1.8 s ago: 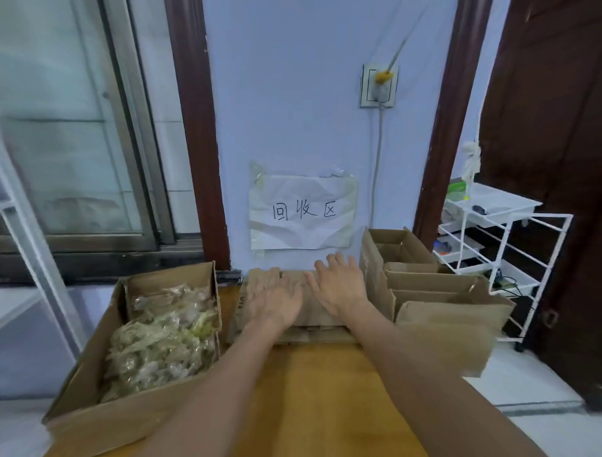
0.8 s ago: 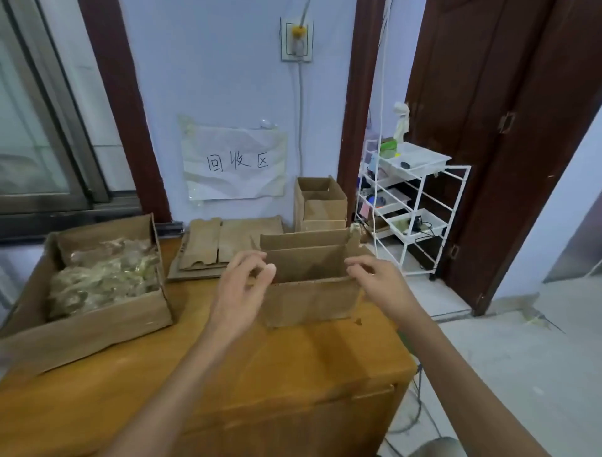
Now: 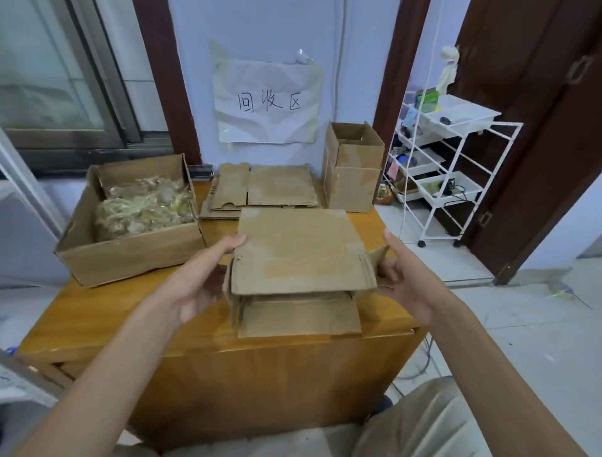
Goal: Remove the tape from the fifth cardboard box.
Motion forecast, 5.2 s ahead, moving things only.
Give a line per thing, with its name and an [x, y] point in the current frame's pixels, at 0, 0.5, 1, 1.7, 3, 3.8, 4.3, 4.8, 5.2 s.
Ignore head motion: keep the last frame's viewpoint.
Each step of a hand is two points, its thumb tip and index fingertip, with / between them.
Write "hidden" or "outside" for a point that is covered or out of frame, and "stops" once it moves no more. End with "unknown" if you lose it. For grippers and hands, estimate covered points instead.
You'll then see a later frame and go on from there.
small brown cardboard box: [299, 269] [269, 221] [268, 246] [276, 263] [293, 275] [290, 287] [282, 278] stops
strip of clear packing tape: hidden [289, 191] [300, 228] [306, 248] [318, 264] stops
left hand: [256, 239]/[260, 249] [286, 275]/[245, 163] [272, 310]/[262, 191] [276, 326]/[266, 206] [287, 335]/[285, 222] [283, 341]/[285, 243] [281, 331]/[282, 233] [282, 334]/[282, 232] [283, 331]/[286, 229]
right hand: [380, 229]/[395, 278] [321, 230]/[332, 176] [319, 264]/[335, 258] [340, 265]/[342, 272] [342, 276]/[352, 283] [342, 292]/[364, 313] [326, 283]/[353, 306] [338, 279]/[352, 305] [326, 269]/[352, 286]

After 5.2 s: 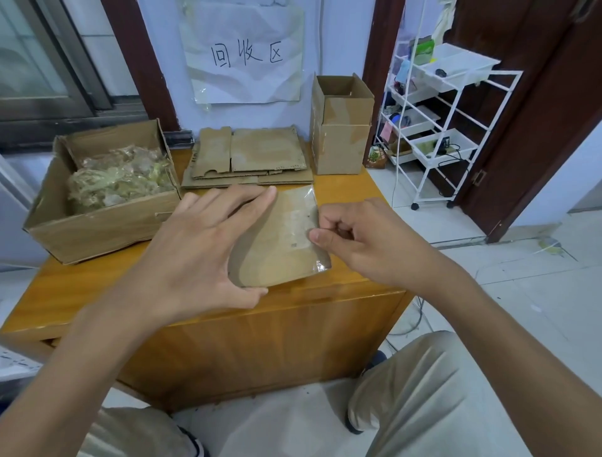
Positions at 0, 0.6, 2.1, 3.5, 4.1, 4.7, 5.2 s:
small brown cardboard box: [269, 238] [267, 237] [273, 211] [295, 217] [297, 228] [291, 227] [298, 222]
strip of clear packing tape: [303, 228] [300, 226] [273, 160] [303, 172] [301, 190] [294, 189] [319, 207]
left hand: [268, 294]/[267, 189] [268, 290]/[264, 189] [239, 196]/[241, 201] [328, 212]/[317, 206] [310, 213]/[309, 210] [299, 212]/[305, 211] [319, 240]/[313, 224]
right hand: [312, 229]/[339, 246] [305, 210]/[330, 231] [257, 191]/[263, 197] [344, 205]/[337, 202] [318, 230]/[321, 222] [318, 213]/[317, 212] [339, 227]/[339, 187]

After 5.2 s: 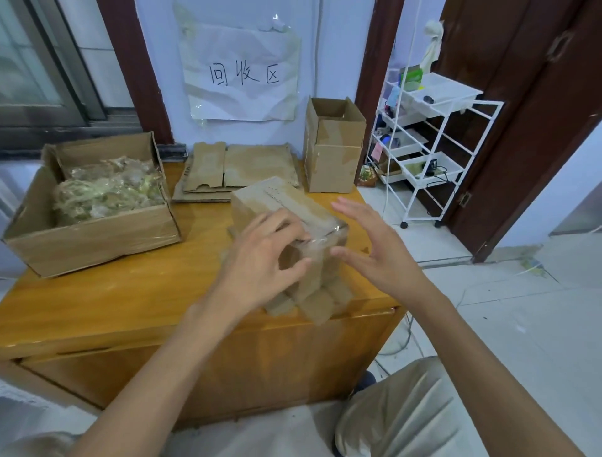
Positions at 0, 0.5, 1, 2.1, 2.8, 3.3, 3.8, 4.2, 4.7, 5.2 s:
small brown cardboard box: [290, 240] [272, 248] [269, 250] [267, 252] [267, 249] [265, 251] [237, 222] [268, 193] [286, 193] [270, 196]
strip of clear packing tape: [310, 226] [284, 215] [280, 221] [277, 224] [278, 221] [276, 222] [270, 204] [326, 187] [342, 183] [323, 186]
left hand: [310, 259]/[304, 243] [285, 240]/[281, 235] [285, 232]/[282, 238] [281, 239]/[281, 236] [273, 237]/[273, 231] [273, 238]/[273, 233] [296, 281]/[240, 181] [306, 244]/[269, 133] [315, 254]/[278, 139] [309, 259]/[268, 143]
right hand: [330, 247]/[331, 207] [284, 251]/[313, 256] [288, 241]/[319, 254] [319, 250]/[299, 236] [299, 248]/[296, 243] [294, 256]/[294, 240] [289, 217]/[309, 229] [319, 249]/[335, 200] [335, 236]/[351, 226] [335, 209]/[351, 215]

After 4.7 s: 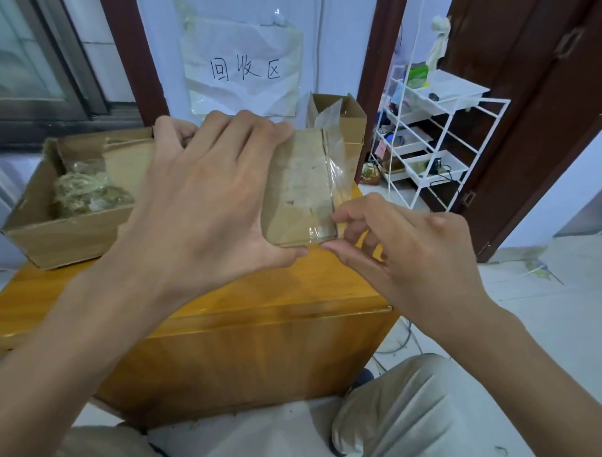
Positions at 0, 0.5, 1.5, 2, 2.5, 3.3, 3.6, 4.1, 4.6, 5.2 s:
small brown cardboard box: [277, 188] [261, 191] [260, 209] [257, 220] [250, 227] [250, 259] [253, 256] [246, 258] [252, 228] [252, 241]
strip of clear packing tape: [334, 179] [315, 181] [297, 200] [291, 212] [291, 209] [297, 208] [296, 190] [306, 189] [286, 221] [295, 236]
left hand: [306, 250]/[270, 133] [299, 254]/[261, 137] [286, 256]/[256, 157] [276, 261]/[254, 171] [294, 268]/[258, 174] [300, 245]/[251, 169] [288, 226]/[249, 164] [284, 244]/[244, 160] [298, 286]/[256, 180] [297, 304]/[262, 193]
right hand: [326, 233]/[343, 223] [325, 204]/[342, 211] [326, 227]/[321, 231] [309, 258]/[314, 247] [313, 248]/[311, 235] [297, 225]/[312, 201] [296, 205]/[320, 189] [328, 199]/[339, 206] [309, 223]/[318, 231] [311, 247]/[310, 208]

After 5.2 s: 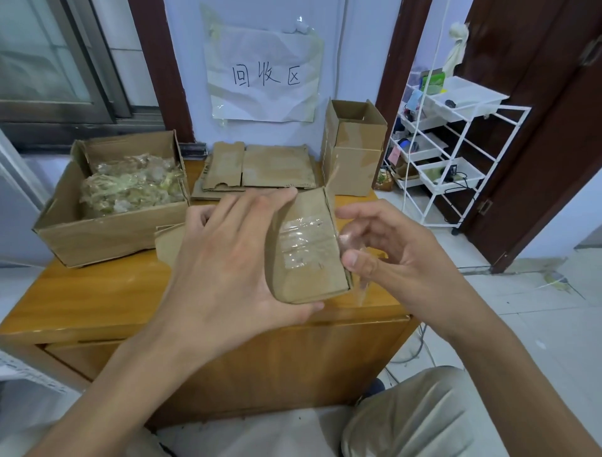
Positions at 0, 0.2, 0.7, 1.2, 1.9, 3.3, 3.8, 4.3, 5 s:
small brown cardboard box: [282, 247] [284, 250] [280, 246] [282, 244] [276, 259] [280, 271] [283, 272] [292, 275] [289, 274]
strip of clear packing tape: [325, 243] [321, 246] [328, 241] [330, 238] [336, 249] [336, 254] [339, 265] [324, 258] [321, 257]
left hand: [327, 312]/[292, 200] [323, 315]/[294, 203] [326, 312]/[305, 201] [324, 304]/[307, 190] [312, 330]/[308, 206] [321, 329]/[314, 210] [318, 336]/[312, 220] [333, 336]/[323, 222] [325, 335]/[317, 225]
right hand: [341, 255]/[339, 216] [337, 259]/[337, 219] [352, 244]/[357, 208] [339, 251]/[347, 256] [313, 281]/[319, 158] [359, 252]/[363, 268] [353, 275]/[353, 280] [355, 250]/[367, 257] [328, 278]/[338, 282]

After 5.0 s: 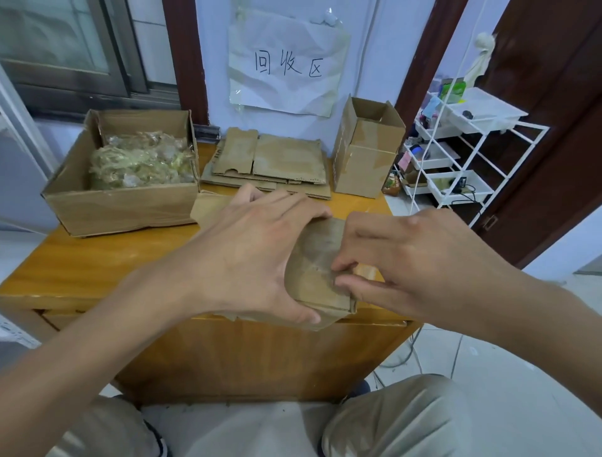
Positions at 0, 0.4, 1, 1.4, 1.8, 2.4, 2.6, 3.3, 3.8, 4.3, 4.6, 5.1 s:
small brown cardboard box: [297, 266] [307, 275] [311, 279] [304, 280] [282, 267] [274, 268] [262, 253] [279, 252] [287, 235] [275, 245] [277, 226] [264, 227]
strip of clear packing tape: [331, 253] [339, 274] [339, 268] [370, 268] [372, 282] [361, 281] [355, 272] [352, 219] [379, 218] [351, 289] [349, 251] [299, 231]
left hand: [328, 331]/[329, 219] [338, 347]/[334, 229] [358, 354]/[328, 235] [344, 356]/[315, 234] [324, 340]/[290, 226] [308, 349]/[275, 228] [296, 335]/[257, 202] [288, 340]/[265, 197] [277, 307]/[251, 180] [281, 321]/[274, 262] [280, 313]/[265, 192] [290, 295]/[274, 184]
right hand: [337, 274]/[345, 279] [356, 275]/[363, 281] [335, 281]/[360, 284] [365, 252]/[377, 278] [394, 256]/[397, 280] [348, 220]/[344, 234] [365, 229]/[350, 246] [366, 226]/[355, 246] [412, 214]/[397, 225] [350, 219]/[333, 230] [330, 226]/[359, 169] [315, 286]/[312, 219]

